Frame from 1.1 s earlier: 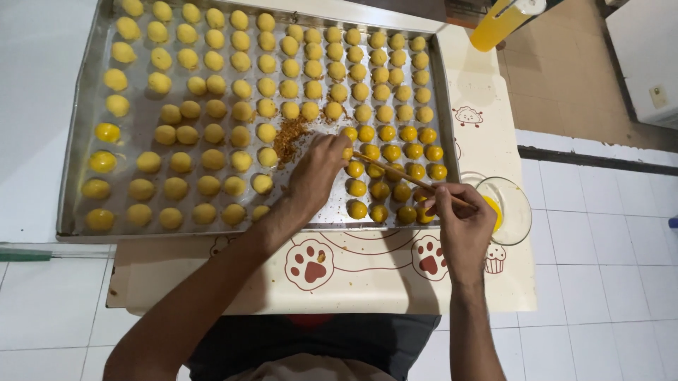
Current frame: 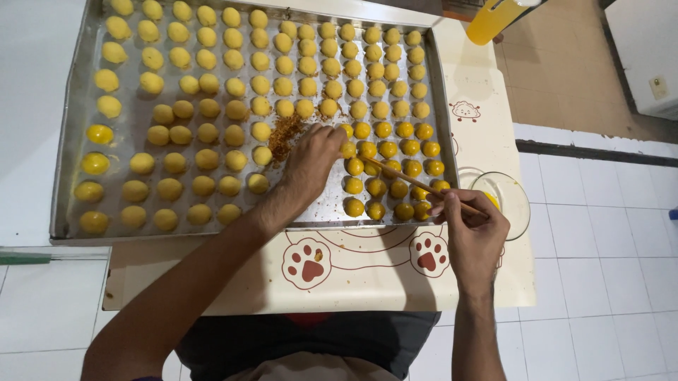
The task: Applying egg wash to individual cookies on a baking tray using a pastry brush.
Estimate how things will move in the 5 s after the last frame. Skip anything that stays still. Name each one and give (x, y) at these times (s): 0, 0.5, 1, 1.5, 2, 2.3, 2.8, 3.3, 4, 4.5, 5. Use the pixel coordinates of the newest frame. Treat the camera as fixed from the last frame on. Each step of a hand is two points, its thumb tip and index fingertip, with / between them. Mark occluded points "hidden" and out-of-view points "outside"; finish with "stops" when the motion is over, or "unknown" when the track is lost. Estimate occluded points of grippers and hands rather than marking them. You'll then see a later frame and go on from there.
wooden-handled pastry brush: (420, 184) (416, 187) (416, 181) (420, 181) (417, 179) (419, 184) (425, 186) (437, 195) (407, 231) (404, 232) (406, 239)
left hand: (342, 155)/(341, 144) (336, 156)/(335, 150) (342, 156)/(338, 146) (343, 156)/(340, 141) (345, 159)/(339, 142) (334, 159)/(334, 140) (331, 162)/(329, 150) (327, 163)/(332, 149) (273, 127)/(282, 122) (275, 129)/(281, 109) (277, 150)/(289, 138)
right hand: (446, 194)/(441, 193) (444, 196)/(437, 196) (440, 191)/(435, 188) (439, 190)/(435, 186) (437, 189)/(432, 185) (446, 193)/(440, 191) (452, 196)/(446, 193) (469, 211)/(463, 215) (444, 248)/(432, 249) (440, 248)/(428, 246) (442, 257)/(432, 255)

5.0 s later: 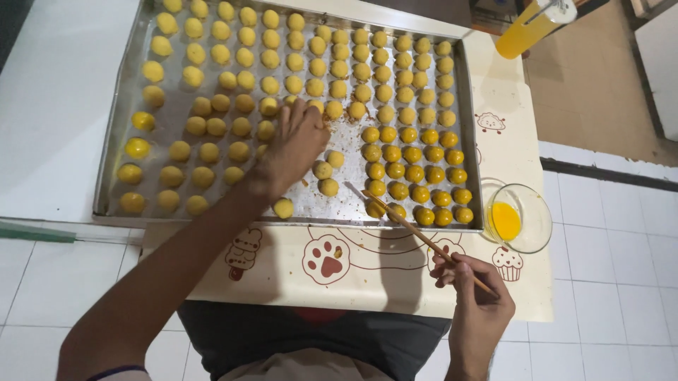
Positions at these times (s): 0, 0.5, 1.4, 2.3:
wooden-handled pastry brush: (428, 241) (436, 246) (465, 256) (408, 241)
round yellow cookie dough ball: (335, 160) (335, 160) (356, 170) (333, 192)
left hand: (304, 148)/(316, 137) (343, 154)/(329, 136) (363, 183)/(350, 166) (343, 203)/(334, 186)
right hand: (464, 261)/(452, 258) (470, 265)/(459, 261) (500, 283)/(490, 277) (447, 265)/(432, 260)

